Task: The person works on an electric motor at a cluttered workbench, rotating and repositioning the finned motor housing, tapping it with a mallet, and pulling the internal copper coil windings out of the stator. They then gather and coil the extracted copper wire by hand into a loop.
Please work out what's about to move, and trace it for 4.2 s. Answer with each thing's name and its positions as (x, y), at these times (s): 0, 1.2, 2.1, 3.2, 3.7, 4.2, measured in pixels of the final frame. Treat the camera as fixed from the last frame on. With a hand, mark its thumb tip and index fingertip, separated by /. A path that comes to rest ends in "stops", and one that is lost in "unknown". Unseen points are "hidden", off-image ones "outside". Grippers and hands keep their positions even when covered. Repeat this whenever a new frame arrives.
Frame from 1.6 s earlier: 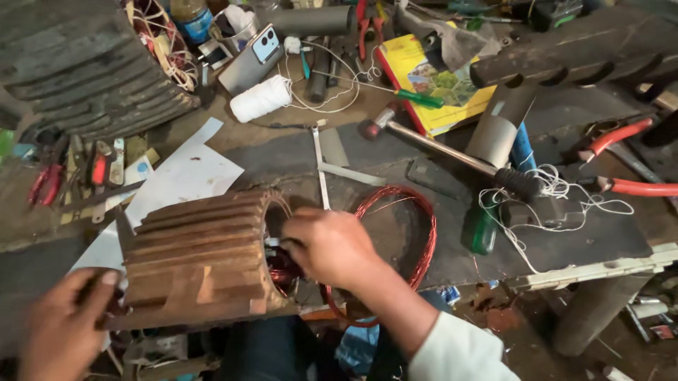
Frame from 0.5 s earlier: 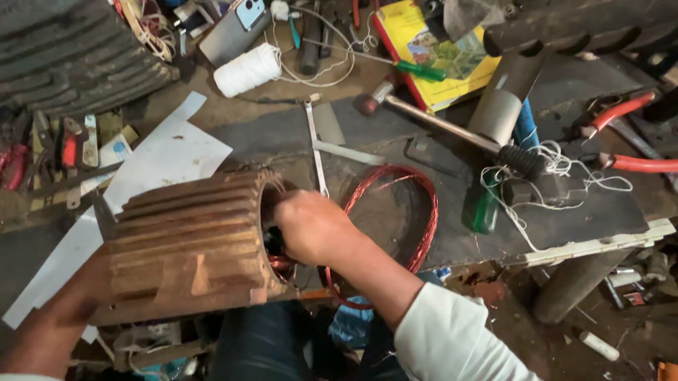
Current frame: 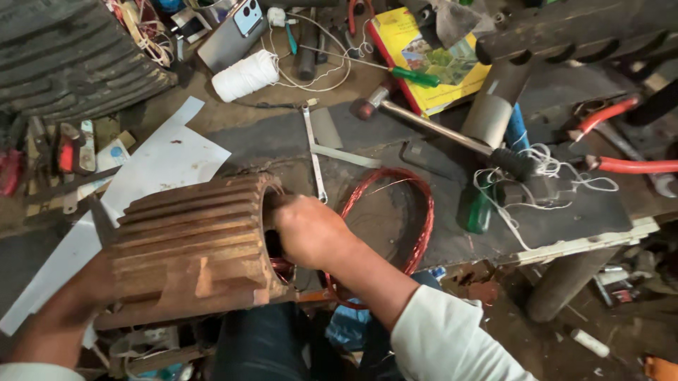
rusty finned motor housing: (193, 252) (214, 248) (215, 250) (229, 243) (221, 248) (223, 244)
left hand: (170, 267)/(182, 241) (172, 265)/(182, 238) (159, 256)/(166, 246) (169, 252)/(180, 244) (183, 263)/(192, 234) (165, 259)/(180, 235)
right hand: (292, 237)/(271, 226) (287, 231)/(280, 222) (264, 253)/(261, 224) (280, 254)/(265, 227) (275, 252)/(270, 230) (268, 255)/(252, 222)

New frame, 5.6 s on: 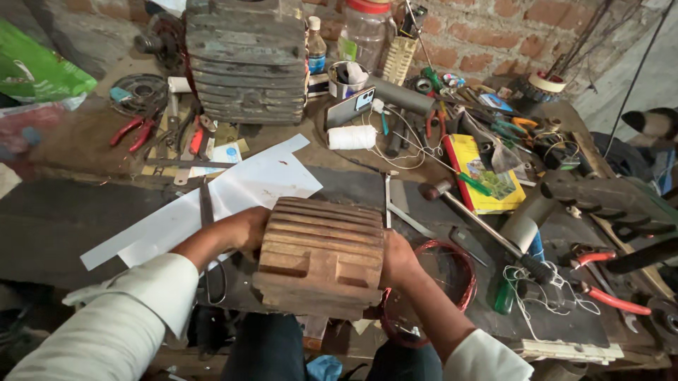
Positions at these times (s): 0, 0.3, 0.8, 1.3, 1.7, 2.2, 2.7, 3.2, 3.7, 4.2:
rusty finned motor housing: (321, 254) (320, 255) (323, 253) (325, 253) (332, 253) (327, 255) (333, 253) stops
left hand: (288, 245)/(291, 235) (285, 250)/(293, 237) (285, 254)/(277, 258) (295, 254)/(299, 239) (282, 246)/(288, 235) (295, 250)/(302, 235) (280, 251)/(284, 242) (288, 250)/(292, 238) (280, 252)/(283, 246) (297, 251)/(302, 235)
right hand: (347, 279)/(349, 242) (355, 275)/(353, 245) (359, 278)/(361, 249) (368, 259)/(360, 241) (361, 274)/(354, 243) (367, 270)/(360, 248) (361, 271)/(358, 246) (375, 263)/(369, 243) (365, 275)/(361, 245) (376, 275)/(375, 251)

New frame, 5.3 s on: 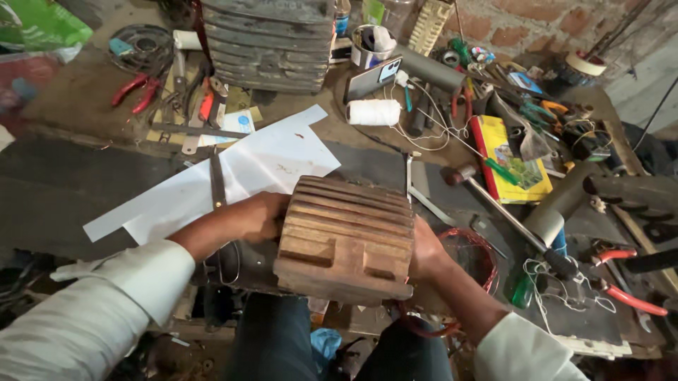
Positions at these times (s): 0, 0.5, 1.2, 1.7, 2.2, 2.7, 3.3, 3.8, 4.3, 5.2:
rusty finned motor housing: (346, 238) (356, 235) (385, 223) (388, 236) (321, 247) (293, 239) (312, 242) (341, 241) (385, 227) (347, 228)
left hand: (303, 229)/(318, 209) (302, 225)/(311, 215) (312, 230)/(315, 229) (315, 228)/(308, 224) (278, 212)/(297, 213) (276, 216)/(283, 221) (289, 221)/(296, 221) (300, 170)/(298, 191) (340, 168)/(313, 191) (302, 254)/(293, 251)
right hand: (372, 262)/(365, 227) (407, 213)/(395, 209) (422, 233)/(418, 227) (422, 243)/(417, 229) (383, 253)/(365, 228) (358, 250)/(361, 220) (357, 246)/(364, 211) (397, 208)/(379, 230) (399, 237)/(398, 231) (386, 345)/(382, 322)

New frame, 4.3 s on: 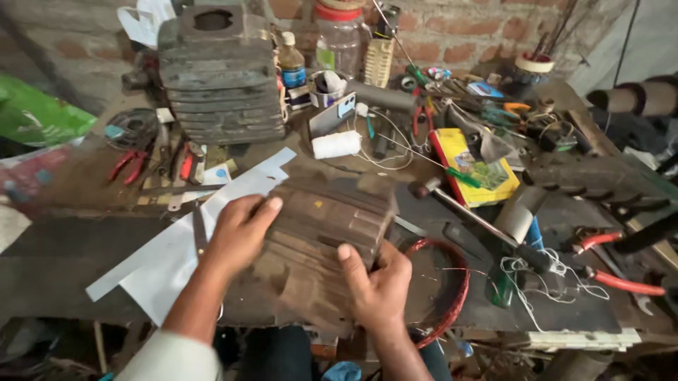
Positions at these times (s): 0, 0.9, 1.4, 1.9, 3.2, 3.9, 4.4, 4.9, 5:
rusty finned motor housing: (323, 249) (285, 255) (298, 244) (294, 241) (295, 240) (294, 235) (293, 235) (296, 240) (295, 243)
left hand: (282, 200)/(265, 225) (245, 286)/(238, 284) (334, 319)/(327, 301) (325, 312)/(324, 289) (327, 306)/(323, 296) (332, 301)/(326, 303) (335, 302)/(329, 298) (321, 355)/(305, 304) (323, 355)/(310, 303)
right hand: (344, 255)/(346, 250) (358, 367)/(350, 343) (344, 320)/(340, 304) (352, 316)/(341, 300) (344, 303)/(333, 286) (348, 299)/(353, 291) (342, 299)/(348, 297) (336, 303)/(369, 274) (328, 298)/(361, 273)

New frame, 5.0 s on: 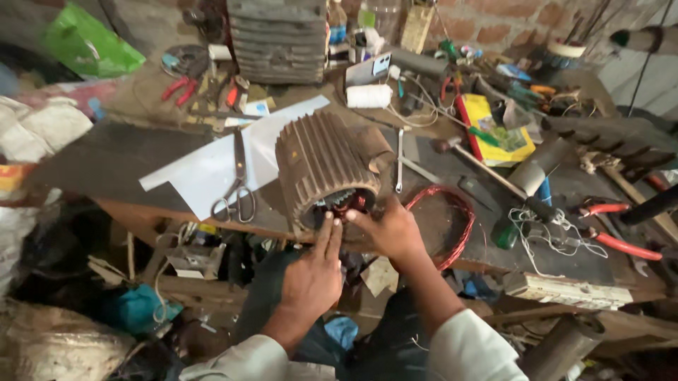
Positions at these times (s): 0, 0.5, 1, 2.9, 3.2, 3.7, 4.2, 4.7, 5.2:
metal-shafted mallet with black grip: (492, 175) (492, 175) (492, 175) (492, 175) (492, 175) (485, 164) (489, 150) (413, 233) (399, 230)
left hand: (339, 267)/(334, 219) (342, 271)/(341, 221) (345, 133)/(330, 107) unknown
right hand: (350, 218)/(380, 206) (353, 211)/(381, 201) (337, 230)/(386, 175) (356, 208)/(366, 208) (352, 228)/(384, 200) (483, 184)/(493, 173) (488, 171)/(498, 156) (437, 257)/(391, 233) (415, 271)/(381, 230)

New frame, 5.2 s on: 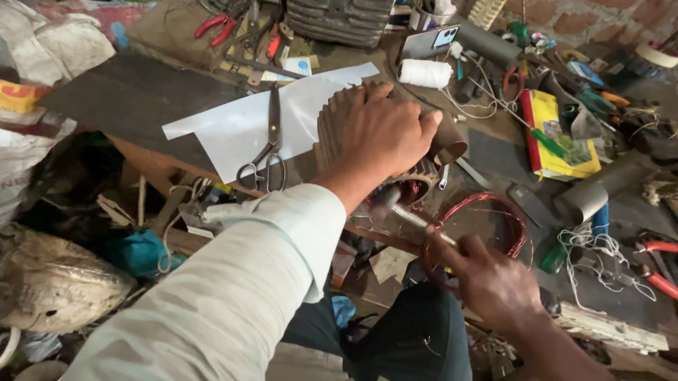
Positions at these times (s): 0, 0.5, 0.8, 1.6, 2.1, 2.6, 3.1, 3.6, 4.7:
rusty finned motor housing: (373, 143) (373, 142) (375, 141) (374, 140) (374, 140) (376, 144) (374, 146) (376, 147) (368, 162)
metal-shafted mallet with black grip: (440, 235) (443, 240) (448, 235) (431, 261) (398, 255) (395, 258) (400, 257) (475, 265) (561, 204)
left hand: (437, 116)/(415, 120) (436, 114)/(412, 125) (435, 116)/(410, 129) (436, 117)/(410, 122) (433, 117)/(406, 127) (432, 117)/(408, 119) (430, 121)/(407, 126) (428, 113)/(408, 112) (335, 108)/(322, 130)
right hand: (454, 284)/(425, 234) (464, 288)/(428, 236) (460, 281)/(427, 233) (433, 282)/(436, 242) (402, 282)/(412, 246) (396, 286)/(403, 249) (401, 296)/(397, 254) (488, 301)/(476, 259) (402, 170)/(413, 171)

